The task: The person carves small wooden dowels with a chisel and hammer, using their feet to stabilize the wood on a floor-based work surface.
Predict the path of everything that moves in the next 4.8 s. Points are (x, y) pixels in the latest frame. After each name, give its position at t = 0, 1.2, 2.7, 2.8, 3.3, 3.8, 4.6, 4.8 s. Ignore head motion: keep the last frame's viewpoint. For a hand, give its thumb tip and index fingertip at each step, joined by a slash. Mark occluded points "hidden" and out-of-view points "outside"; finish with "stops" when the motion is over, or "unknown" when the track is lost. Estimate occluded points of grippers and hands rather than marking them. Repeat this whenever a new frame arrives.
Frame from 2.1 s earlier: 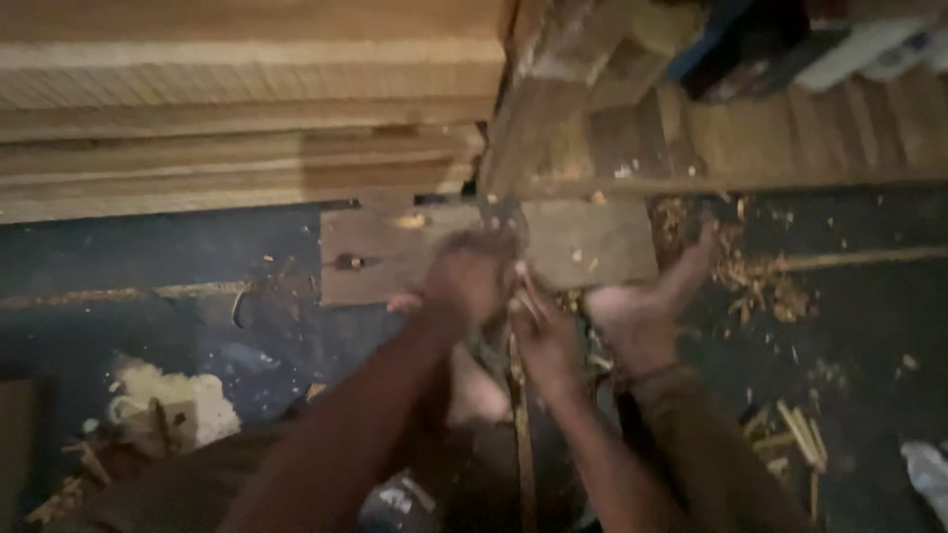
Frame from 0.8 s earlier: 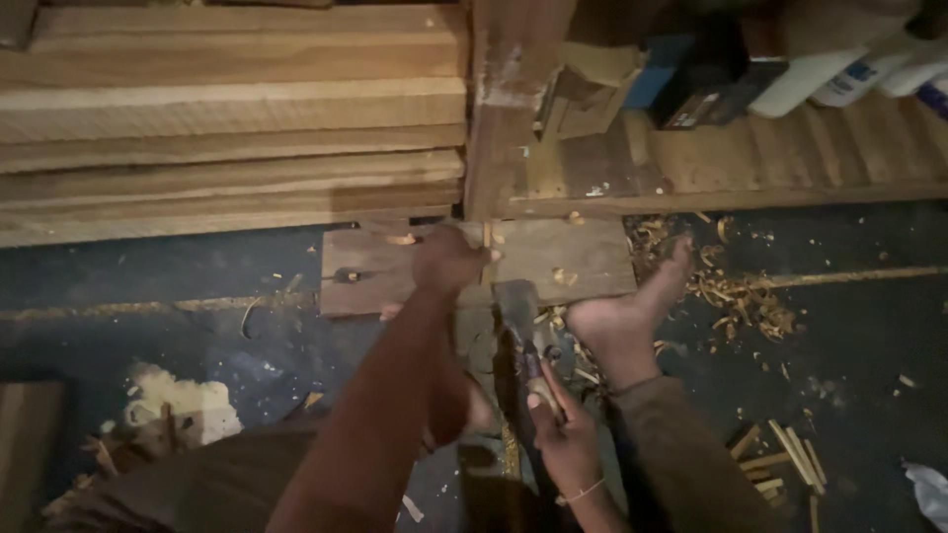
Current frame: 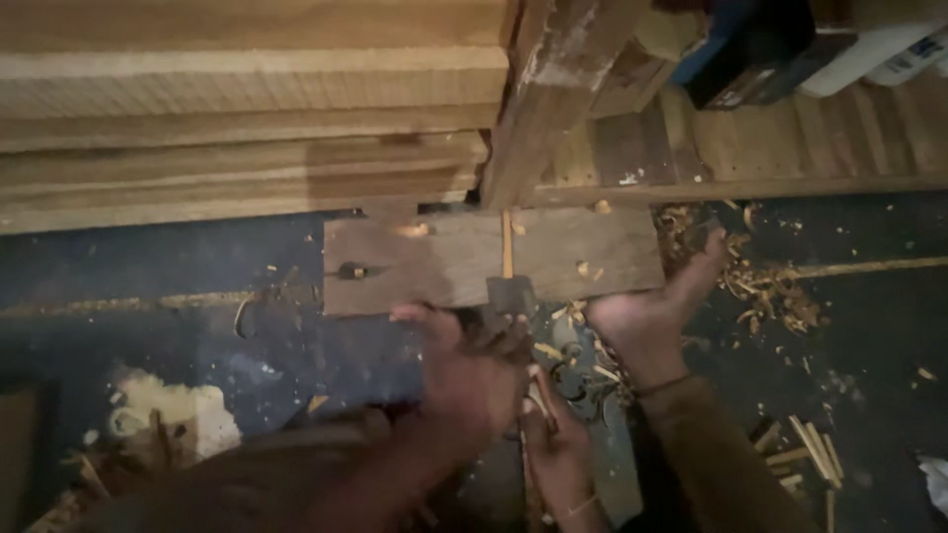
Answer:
wide-bladed chisel: (523, 348) (534, 326) (602, 323) (589, 344) (530, 330) (528, 300) (522, 276) (559, 305)
small wooden dowel: (507, 244) (507, 244) (512, 232) (514, 237) (531, 232) (523, 227) stops
left hand: (519, 371)/(513, 330) (537, 339)/(535, 292) (492, 242)/(477, 226) (495, 240)/(473, 222) (514, 269)/(495, 241) (527, 315)/(531, 278) (515, 272)/(524, 247) (512, 297)/(526, 259)
right hand: (528, 409)/(542, 371) (537, 373)/(552, 339) (598, 379)/(614, 349) (584, 394)/(601, 360) (534, 387)/(547, 351) (525, 354)/(538, 312) (526, 312)/(525, 305) (559, 367)/(576, 333)

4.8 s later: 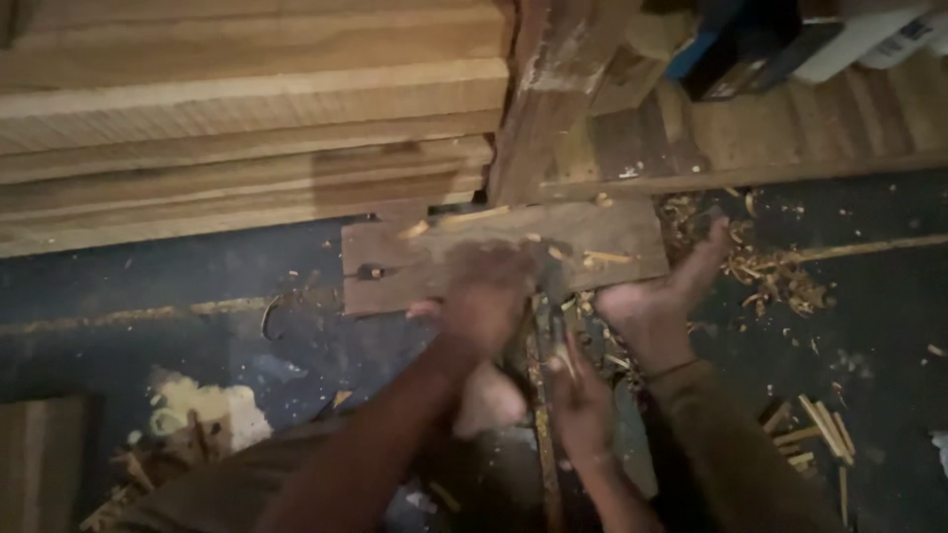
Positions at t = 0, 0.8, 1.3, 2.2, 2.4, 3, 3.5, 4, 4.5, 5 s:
wide-bladed chisel: (555, 311) (536, 334) (529, 346) (514, 287) (528, 306) (518, 315) (516, 294) (524, 296) (502, 293) (500, 284)
small wooden dowel: (477, 216) (503, 237) (487, 245) (487, 245) (480, 243) (510, 245) (465, 242) stops
left hand: (510, 305)/(521, 268) (497, 242)/(472, 232) (527, 355)/(514, 306) (459, 225)/(462, 212) (454, 232)/(454, 222) (494, 237)/(466, 223) (517, 303)/(517, 268) (520, 298)/(520, 264) (505, 299)/(504, 268) (502, 278)/(502, 251)
right hand: (558, 370)/(573, 336) (547, 395)/(557, 355) (537, 396)/(546, 359) (519, 325)/(532, 295) (529, 350)/(544, 316) (518, 357)/(534, 322) (515, 334)/(530, 300) (520, 333)/(539, 300) (499, 335)/(516, 299) (497, 316)/(511, 285)

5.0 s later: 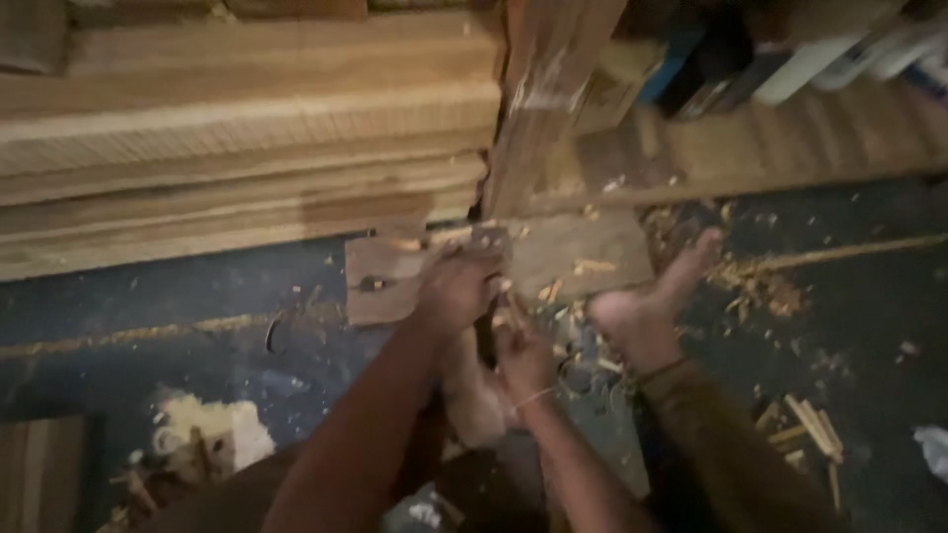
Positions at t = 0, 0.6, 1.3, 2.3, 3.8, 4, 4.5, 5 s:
wide-bladed chisel: (501, 289) (550, 307) (523, 297) (557, 292) (525, 278) (523, 272) (558, 295) (550, 300)
small wooden dowel: (450, 234) (498, 233) (501, 226) (497, 238) (505, 211) (505, 211) (511, 228) (523, 282)
left hand: (503, 283)/(502, 256) (467, 246)/(468, 244) (497, 258)/(491, 261) (515, 252)/(486, 255) (527, 280)/(523, 253) (531, 267)/(522, 241) (501, 253)/(493, 235) (526, 314)/(511, 246)
right hand: (499, 321)/(511, 290) (551, 348)/(562, 315) (537, 342)/(542, 303) (559, 335)/(573, 304) (527, 315)/(539, 283) (527, 309)/(537, 274) (564, 347)/(572, 314) (554, 339)/(560, 313)

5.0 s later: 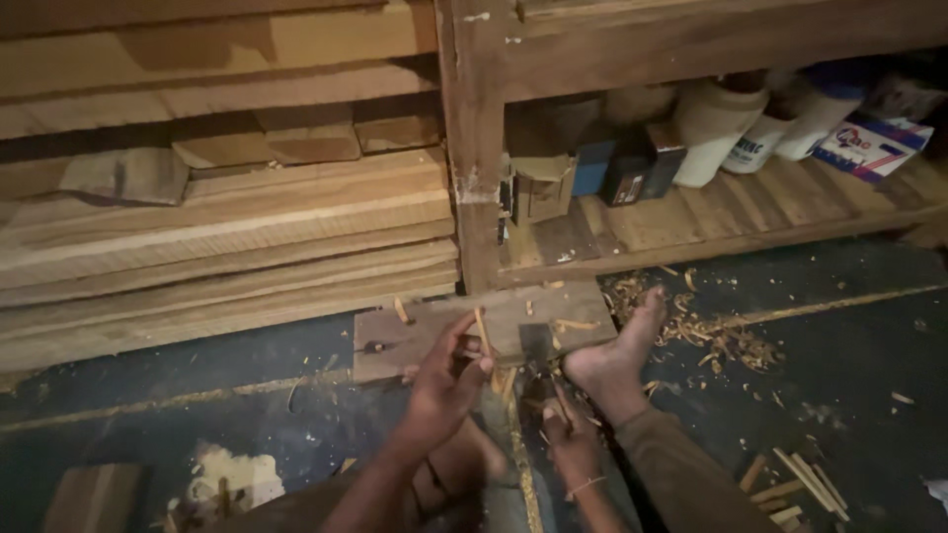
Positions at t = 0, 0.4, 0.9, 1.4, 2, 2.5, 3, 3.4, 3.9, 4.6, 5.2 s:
wide-bladed chisel: (544, 376) (543, 376) (547, 378) (545, 374) (503, 357) (512, 346) (544, 395) (537, 397) (516, 400) (511, 377) (509, 353)
small wooden dowel: (483, 335) (502, 341) (498, 322) (487, 308) (482, 305) (482, 305) (501, 322) (490, 313) (482, 293) stops
left hand: (491, 363)/(478, 312) (504, 369)/(488, 316) (502, 349)/(490, 332) (488, 312)/(474, 299) (505, 362)/(501, 337) (493, 346)/(494, 322) (487, 331)/(490, 328) (500, 327)/(475, 325) (510, 367)/(506, 352) (516, 378)/(508, 344) (505, 360)/(505, 345)
right hand: (548, 411)/(556, 390) (544, 409)/(555, 388) (547, 411)/(557, 389) (545, 410)/(556, 386) (506, 392)/(515, 365) (519, 381)/(529, 357) (548, 432)/(559, 404) (538, 436)/(551, 408) (520, 437)/(533, 408) (512, 405)/(520, 370) (514, 384)/(523, 353)

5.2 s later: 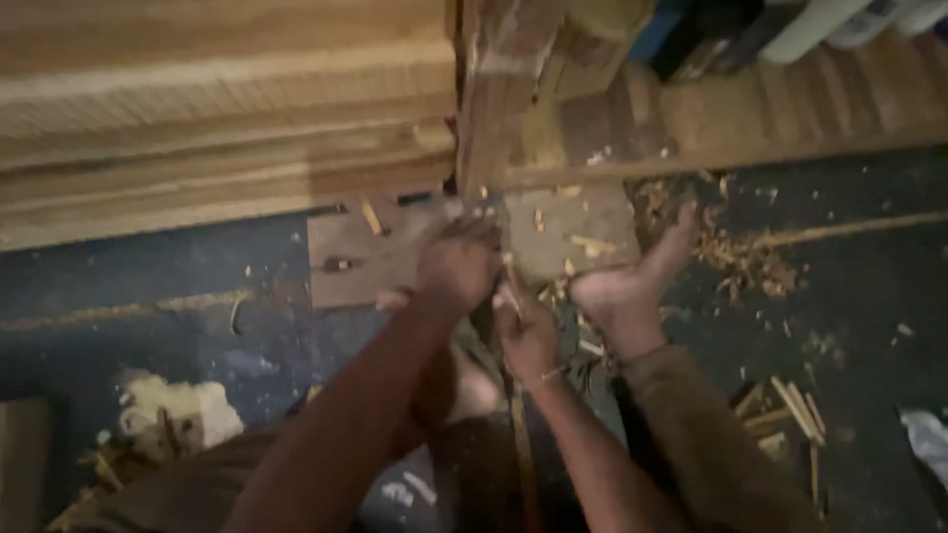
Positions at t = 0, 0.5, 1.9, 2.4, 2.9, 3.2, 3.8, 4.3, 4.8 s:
wide-bladed chisel: (498, 266) (514, 269) (502, 297) (517, 263) (546, 324) (542, 320) (541, 308) (548, 335) (551, 334)
small wooden dowel: (483, 194) (483, 194) (483, 194) (483, 194) (492, 209) (489, 212) (505, 280) (513, 381) (556, 443)
left hand: (493, 273)/(492, 253) (497, 240)/(499, 211) (502, 303)/(502, 265) (509, 256)/(507, 225) (494, 227)/(469, 220) (488, 227)/(469, 223) (508, 267)/(492, 252) (489, 356)/(501, 330) (498, 377)/(514, 345)
right hand: (504, 308)/(516, 269) (519, 309)/(536, 272) (505, 338)/(517, 299) (522, 305)/(536, 265) (547, 362)/(561, 328) (543, 361)/(554, 329) (550, 324)/(559, 291) (733, 231)/(684, 201) (738, 230)/(685, 209)

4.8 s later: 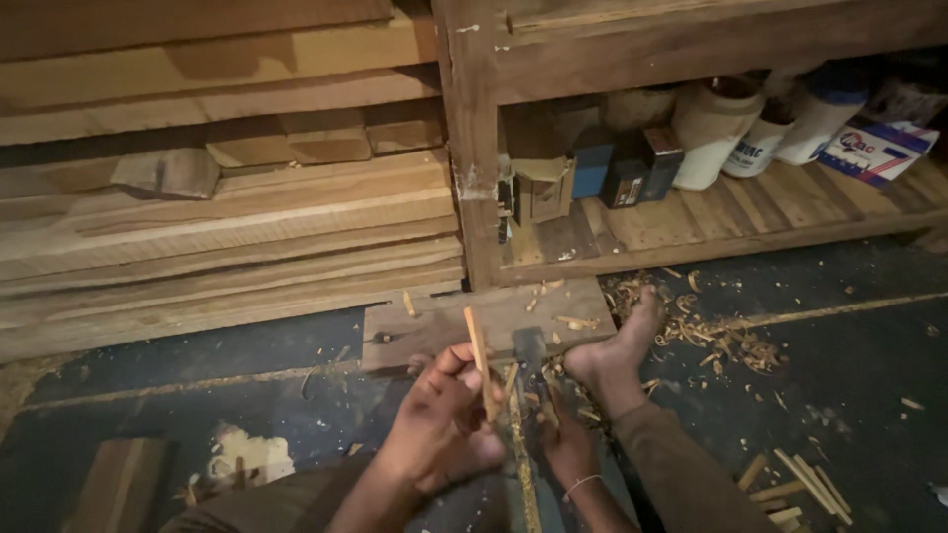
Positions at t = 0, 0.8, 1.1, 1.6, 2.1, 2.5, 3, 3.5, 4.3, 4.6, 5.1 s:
wide-bladed chisel: (538, 381) (538, 381) (544, 387) (549, 392) (517, 392) (515, 383) (514, 354) (541, 364) (556, 364) (571, 367) (533, 391)
small wooden dowel: (478, 352) (495, 382) (498, 328) (492, 309) (489, 308) (486, 299) (486, 299) (493, 303) (511, 376) (487, 394) hidden
left hand: (477, 373)/(489, 356) (495, 401)/(476, 325) (479, 324)/(469, 307) (491, 330)/(487, 332) (502, 332)/(483, 322) (511, 381)/(509, 360) (518, 351)/(515, 328) (507, 315)/(500, 302) (507, 389)/(497, 370) (484, 409)/(460, 339) (223, 382)/(204, 354)
right hand: (650, 288)/(624, 283) (636, 305)/(613, 300) (547, 419)/(557, 387) (551, 428)/(558, 395) (521, 429)/(531, 397) (522, 428)/(536, 397) (514, 382)/(524, 351) (541, 400)/(552, 376) (558, 403)/(569, 378) (573, 416)/(581, 385) (537, 432)/(552, 404)

